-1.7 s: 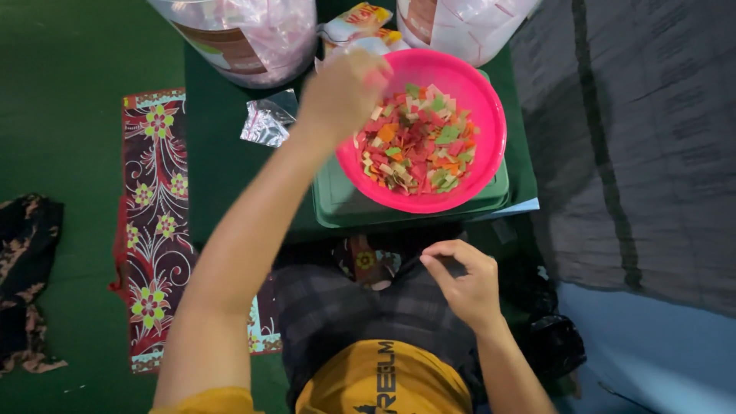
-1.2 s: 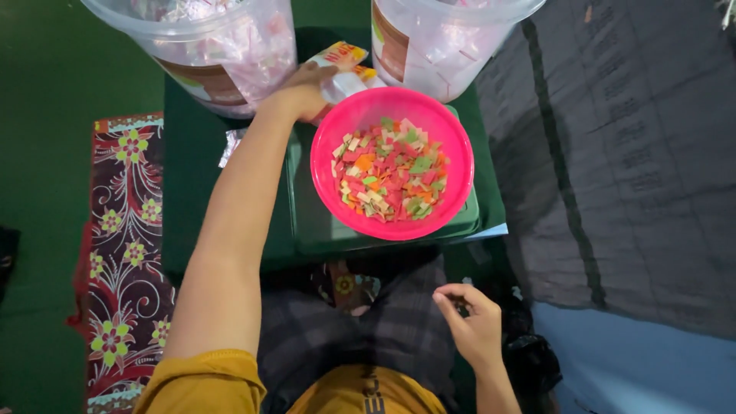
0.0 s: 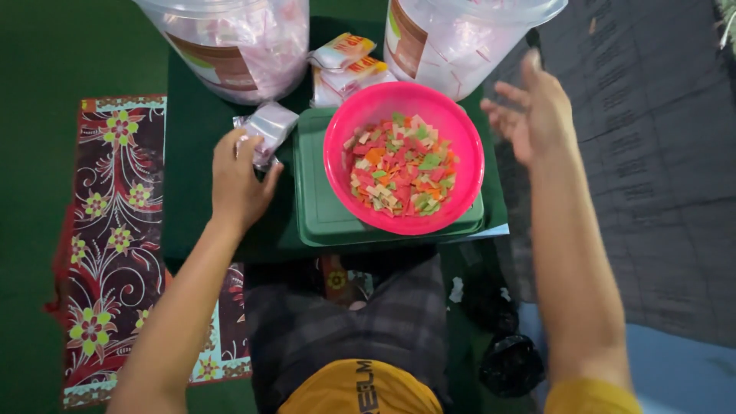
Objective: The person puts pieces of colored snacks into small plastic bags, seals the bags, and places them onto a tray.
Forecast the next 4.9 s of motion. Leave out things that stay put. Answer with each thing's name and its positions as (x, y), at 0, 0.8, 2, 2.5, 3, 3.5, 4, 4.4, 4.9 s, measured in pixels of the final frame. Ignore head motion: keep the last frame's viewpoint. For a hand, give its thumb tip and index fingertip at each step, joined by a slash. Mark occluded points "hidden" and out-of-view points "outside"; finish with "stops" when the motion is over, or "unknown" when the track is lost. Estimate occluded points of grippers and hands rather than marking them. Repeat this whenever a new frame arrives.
clear plastic tub with brown label: (458, 40) (505, 16) (489, 4) (513, 18) (480, 46) (472, 54) stops
bunch of crumpled clear zip bags: hidden outside hidden hidden hidden (263, 170) (268, 171) (266, 169) (266, 177)
flat stack of small zip bags: (268, 127) (283, 138) stops
left hand: (277, 165)/(260, 141) (457, 56)/outside unknown
right hand: (531, 60)/(526, 70) (515, 77)/(570, 21) (518, 52)/(547, 9) (548, 30)/outside (544, 27)/(548, 22) (549, 15)/(552, 33) (364, 177)/(370, 155) (306, 185)/(296, 186) (287, 196)/(292, 147)

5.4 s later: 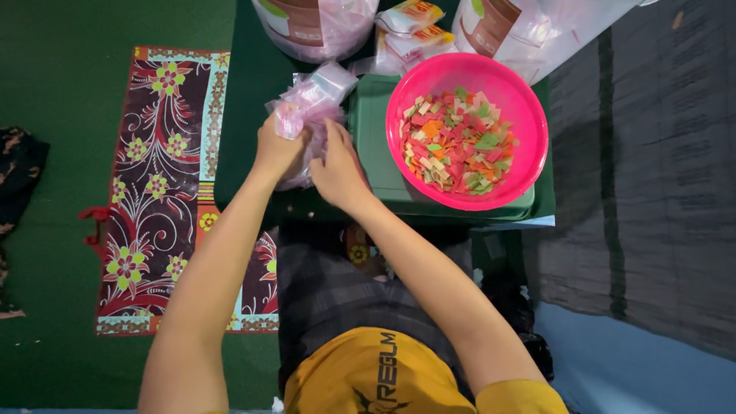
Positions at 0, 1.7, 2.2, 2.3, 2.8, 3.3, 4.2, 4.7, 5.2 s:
small clear zip bag: hidden hidden hidden hidden (662, 166) (499, 328) (407, 381) (414, 333) (429, 335)

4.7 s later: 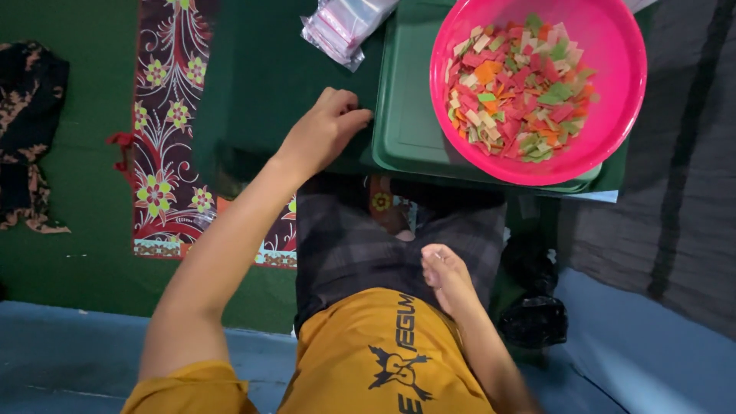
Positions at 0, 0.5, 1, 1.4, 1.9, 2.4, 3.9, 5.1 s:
small clear zip bag: (436, 258) (452, 260) (431, 238) (430, 223) (449, 244) (442, 244) (449, 260) (420, 243)
left hand: (358, 121)/(366, 117) (341, 110)/(351, 100) (264, 78)/(282, 69) (344, 126)/(315, 123) (358, 197)/(365, 214) (444, 271)/(451, 264) (447, 255)/(448, 255) (409, 239)/(413, 235)
right hand: (426, 252)/(424, 254) (452, 243)/(441, 244) (442, 230)/(436, 234) (428, 225)/(428, 216) (453, 234)/(430, 220) (435, 232)/(416, 228) outside (432, 243)/(447, 235)

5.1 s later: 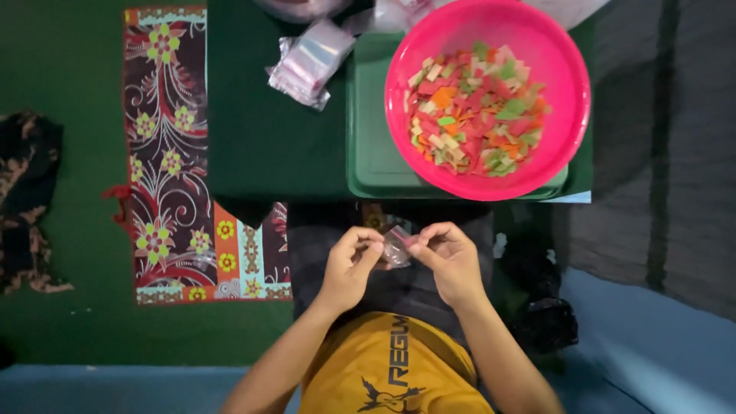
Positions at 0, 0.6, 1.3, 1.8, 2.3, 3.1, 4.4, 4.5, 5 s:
small clear zip bag: (396, 247) (412, 267) (403, 254) (405, 251) (414, 274) (421, 81) (441, 80) (441, 79) (445, 84)
left hand: (383, 244)/(387, 240) (402, 272)/(398, 236) (409, 267)/(402, 270) (385, 263)/(395, 261) (396, 281)/(393, 271) (393, 84)/(396, 70) (429, 102)/(437, 63) (421, 99)/(438, 64) (422, 86)/(452, 59)
right hand: (408, 246)/(421, 236) (425, 248)/(434, 236) (403, 264)/(404, 262) (413, 257)/(412, 256) (420, 258)/(419, 257) (468, 96)/(466, 84) (455, 83)/(444, 58) (461, 81)/(448, 44) (439, 106)/(449, 69)

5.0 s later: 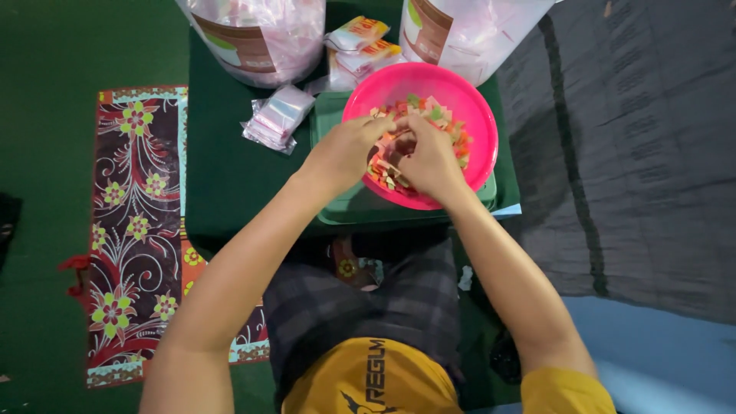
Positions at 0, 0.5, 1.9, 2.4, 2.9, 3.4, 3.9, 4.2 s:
small clear zip bag: (391, 140) (403, 122) hidden hidden hidden hidden hidden hidden
small clear zip bag: hidden hidden hidden hidden (318, 113) (341, 192) (366, 278) (371, 285)
left hand: (373, 143)/(394, 122) (381, 130)/(394, 104) outside (310, 112)/(313, 91) (312, 120)/(324, 113) (351, 305)/(361, 278) (364, 279)/(365, 278) (376, 292)/(376, 293)
right hand: (389, 157)/(393, 130) (424, 130)/(423, 112) unknown

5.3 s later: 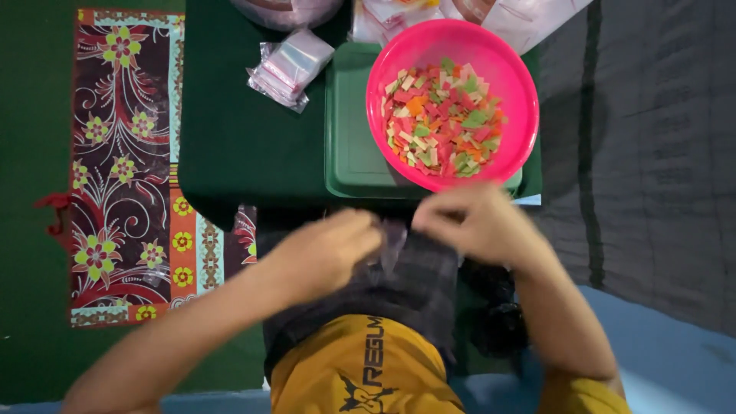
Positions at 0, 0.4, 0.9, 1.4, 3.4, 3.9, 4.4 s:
small clear zip bag: (391, 244) (407, 99) (407, 98) (424, 98) hidden hidden hidden
left hand: (373, 249)/(383, 242) (396, 96)/(389, 104) (399, 100)/(400, 88) (418, 120)/(427, 80) unknown
right hand: (422, 220)/(416, 218) (417, 134)/(434, 133) (445, 114)/(447, 98) (438, 90)/(439, 72) (456, 140)/(465, 106) (493, 157)/(495, 156) (533, 152)/(536, 146)

